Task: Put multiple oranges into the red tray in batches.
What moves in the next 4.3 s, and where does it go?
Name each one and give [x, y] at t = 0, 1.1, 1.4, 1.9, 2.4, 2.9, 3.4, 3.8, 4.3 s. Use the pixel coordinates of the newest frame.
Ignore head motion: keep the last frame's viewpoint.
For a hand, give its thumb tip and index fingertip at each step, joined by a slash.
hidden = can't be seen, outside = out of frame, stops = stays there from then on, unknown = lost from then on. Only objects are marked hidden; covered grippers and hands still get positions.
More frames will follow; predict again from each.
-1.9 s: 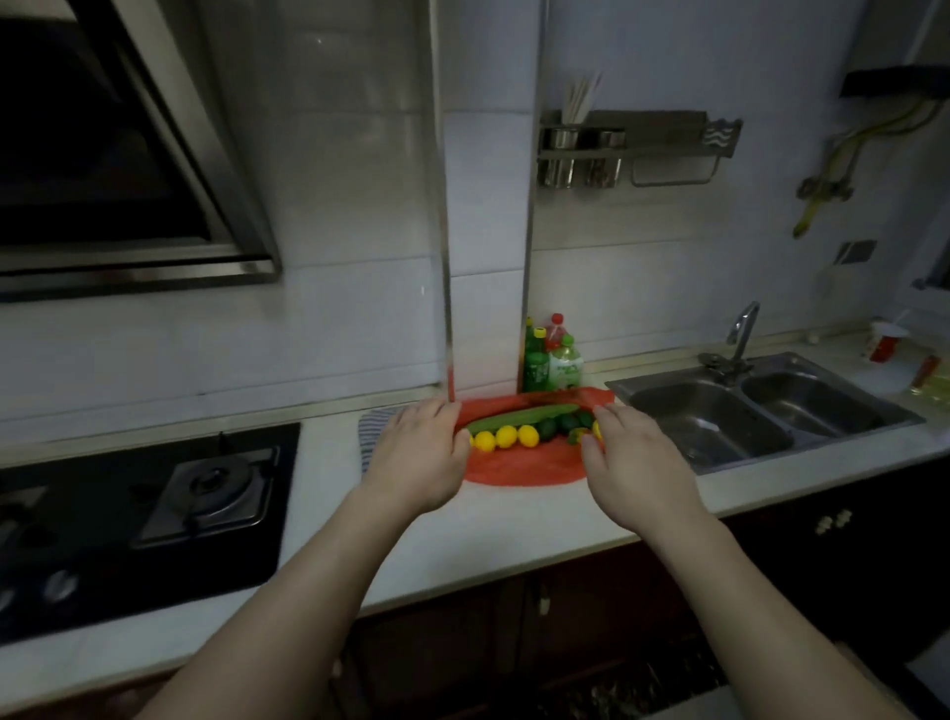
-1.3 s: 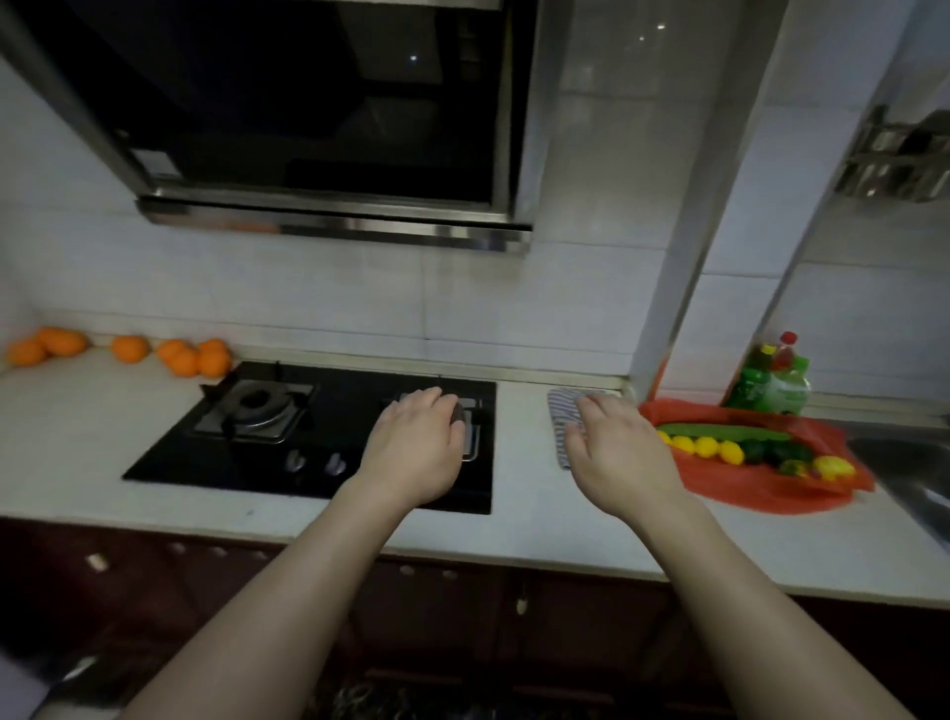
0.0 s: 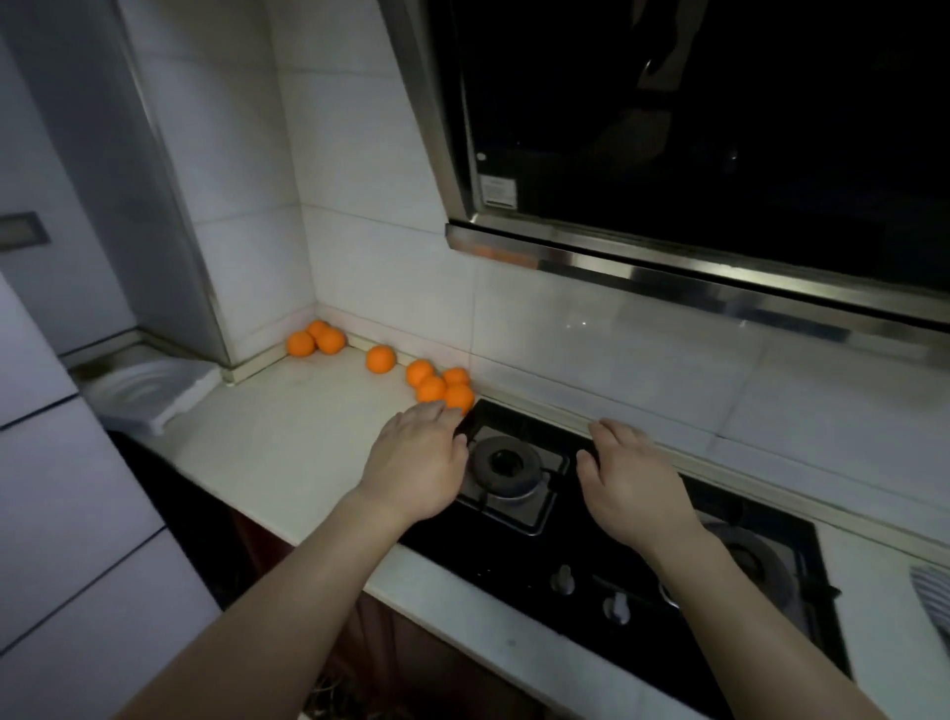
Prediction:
orange: [430, 390] [430, 390] [430, 390] [436, 388] [419, 378] [358, 368] [284, 380] [304, 390] [495, 472]
orange: [459, 398] [459, 398] [459, 398] [458, 396] [450, 388] [404, 384] [344, 405] [378, 419] [603, 544]
left hand: [466, 433]/[457, 415] [390, 367]/[395, 357] [426, 379]/[429, 362] [434, 390]/[442, 375] [418, 382]/[425, 360] [355, 376]/[361, 344] [277, 397]/[285, 349] [297, 412]/[307, 353] [496, 507]/[510, 426]
right hand: [583, 449]/[595, 426] [444, 380]/[462, 378] [450, 383]/[466, 375] [446, 393]/[459, 382] [441, 390]/[452, 371] [382, 389]/[410, 362] [312, 417]/[351, 371] [343, 432]/[388, 382] [563, 564]/[639, 503]

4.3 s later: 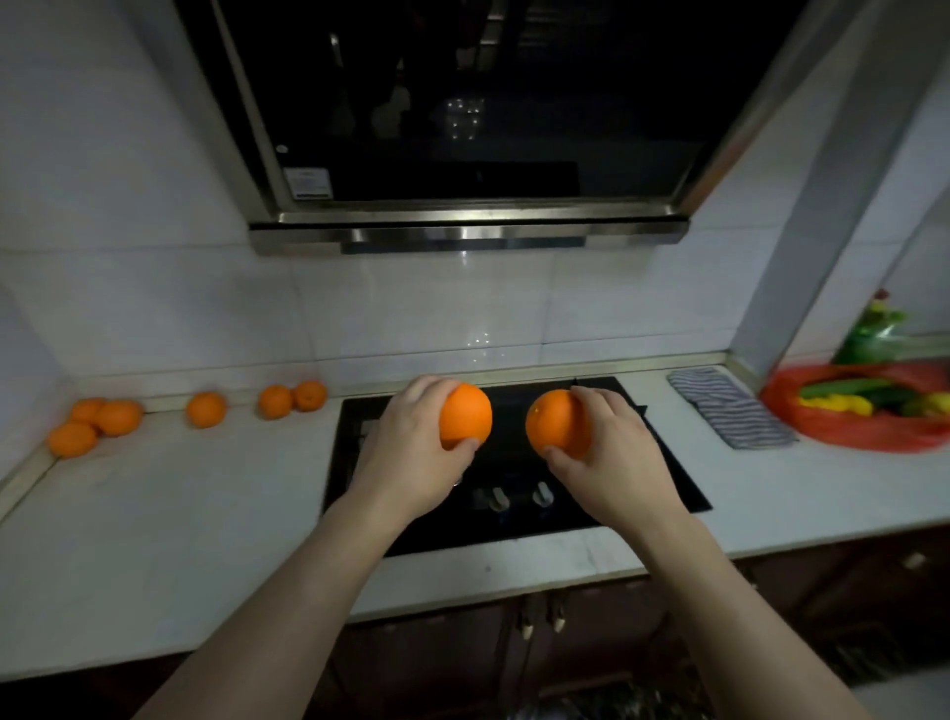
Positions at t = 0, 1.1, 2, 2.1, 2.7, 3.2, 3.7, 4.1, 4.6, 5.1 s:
orange: [463, 416] [825, 369] outside outside outside [918, 358] [890, 385] [879, 406] stops
orange: [558, 423] [914, 400] outside outside outside outside [919, 384] [905, 405] stops
left hand: [480, 439]/[460, 374] [838, 385]/[824, 339] outside outside outside [935, 364]/[909, 343] [908, 387]/[881, 373] [898, 406]/[868, 392] stops
right hand: [547, 446]/[573, 381] [902, 413]/[935, 368] outside outside outside outside [927, 386]/[913, 372] [918, 409]/[894, 390] [915, 416]/[887, 396] [912, 413]/[886, 392]

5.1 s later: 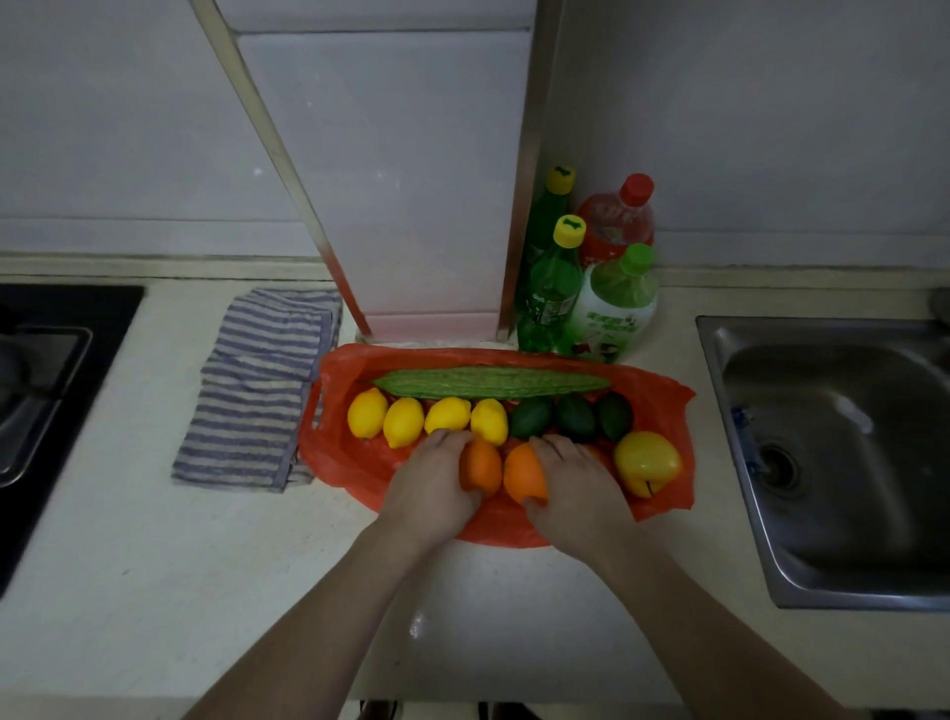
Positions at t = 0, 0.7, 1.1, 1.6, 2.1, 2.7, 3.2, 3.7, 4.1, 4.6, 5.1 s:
left hand: [483, 487]/[476, 429] [445, 444]/[437, 376] [371, 414]/[388, 348] [191, 518]/[248, 425] unknown
right hand: [522, 492]/[531, 428] [517, 460]/[554, 404] [499, 476]/[544, 414] outside/[564, 632] unknown

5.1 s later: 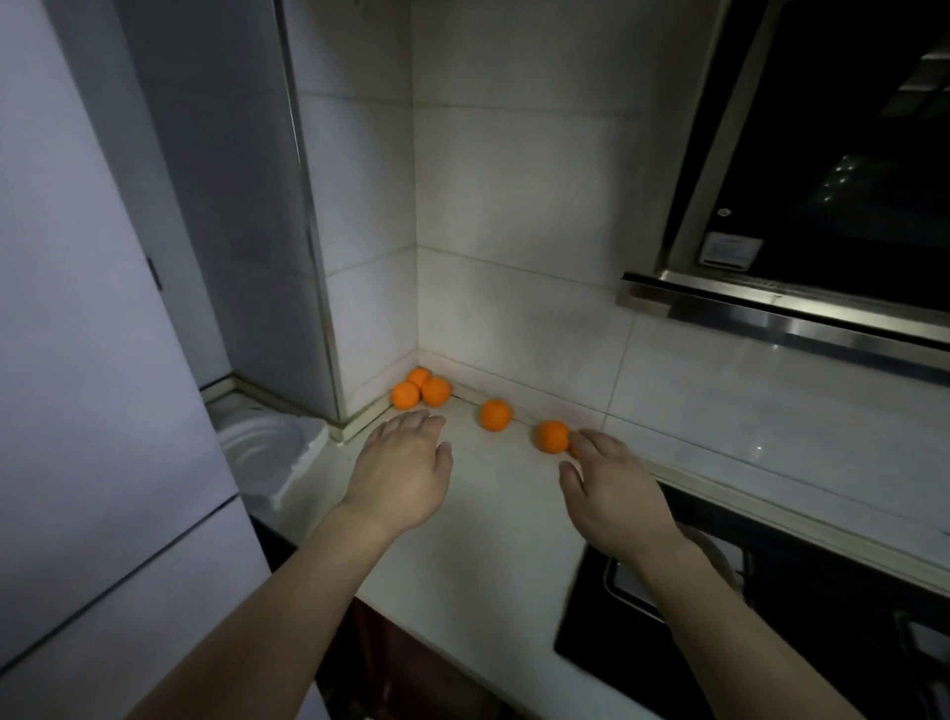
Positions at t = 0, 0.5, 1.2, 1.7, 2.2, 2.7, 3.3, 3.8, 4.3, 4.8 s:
orange: [405, 395] [405, 395] [405, 395] [405, 395] [410, 393] [414, 386] [417, 406] [459, 464] [784, 622] outside
orange: [435, 392] [435, 392] [435, 392] [435, 392] [433, 388] [444, 382] [464, 405] [524, 475] [932, 677] outside
left hand: [445, 441]/[440, 417] [401, 410]/[398, 400] [419, 376]/[410, 367] [417, 395]/[410, 378] [406, 400]/[411, 384] [417, 395]/[411, 367] [421, 421]/[415, 384] [463, 489]/[455, 433] [801, 671]/[789, 571] outside
right hand: [565, 462]/[569, 446] [482, 411]/[491, 395] [457, 373]/[462, 362] [437, 375]/[439, 362] [431, 390]/[432, 373] [441, 389]/[447, 366] [454, 419]/[469, 381] [508, 496]/[535, 436] [920, 716]/outside outside

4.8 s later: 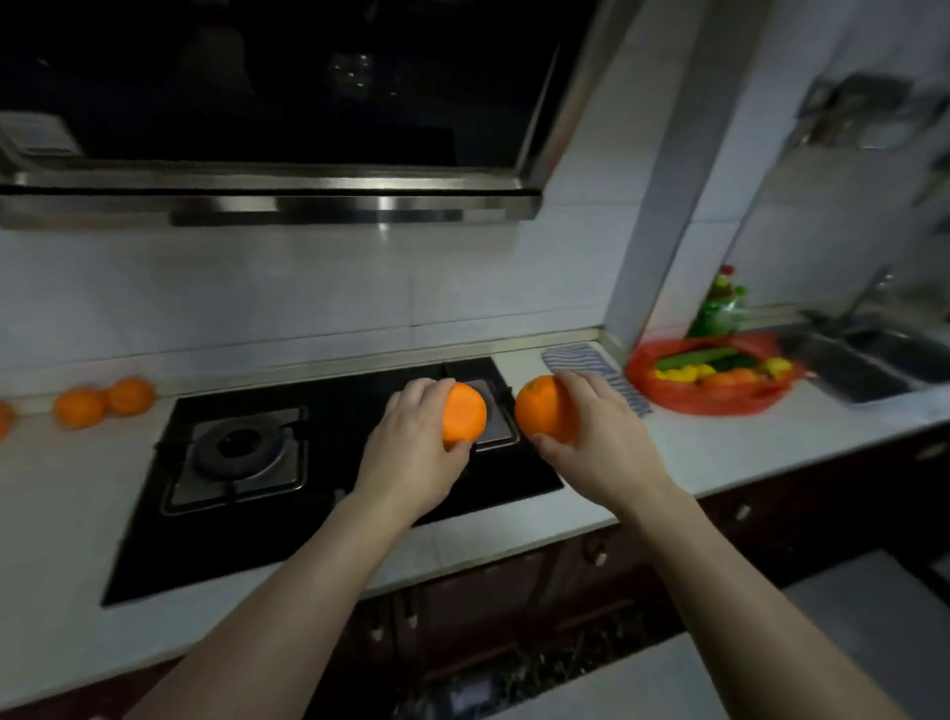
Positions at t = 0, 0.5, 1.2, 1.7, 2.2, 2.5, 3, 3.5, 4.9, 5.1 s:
orange: [457, 414] [623, 386] [699, 330] [725, 321] [704, 352] [690, 369] [677, 382] [675, 384] stops
orange: [548, 410] [691, 394] [752, 339] [763, 322] [735, 341] [712, 354] [696, 372] [693, 381] stops
left hand: [466, 439]/[450, 377] [631, 404]/[624, 355] [708, 344]/[699, 310] [736, 330]/[722, 306] [717, 357]/[700, 344] [706, 369]/[684, 364] [692, 383]/[678, 374] [690, 384]/[679, 376] [709, 333]/[696, 324] [710, 318]/[697, 316]
right hand: [536, 435]/[556, 368] [680, 412]/[702, 359] [747, 349]/[762, 315] [765, 327]/[765, 298] [740, 344]/[735, 328] [719, 358]/[713, 341] [705, 375]/[693, 358] [702, 382]/[685, 369] [746, 336]/[737, 324] [759, 323]/[752, 311]

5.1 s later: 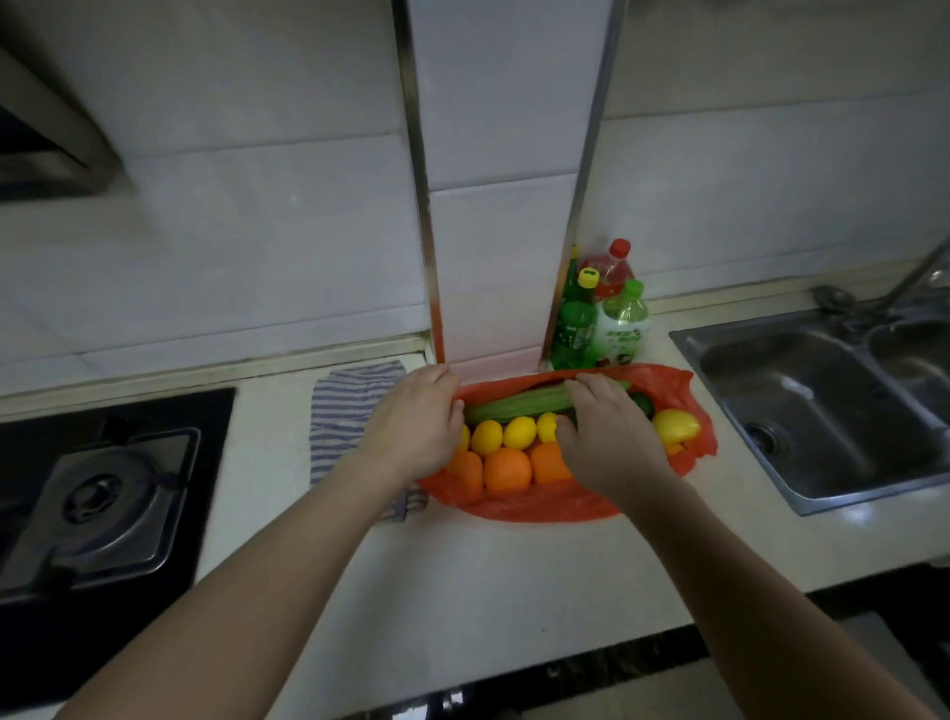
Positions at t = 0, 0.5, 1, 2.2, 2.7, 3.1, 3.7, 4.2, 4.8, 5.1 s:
left hand: [459, 399]/[456, 382] [406, 427]/[416, 398] [262, 528]/[315, 465] outside unknown
right hand: [559, 413]/[570, 376] [532, 456]/[558, 413] [426, 567]/[472, 502] outside outside outside outside outside outside outside

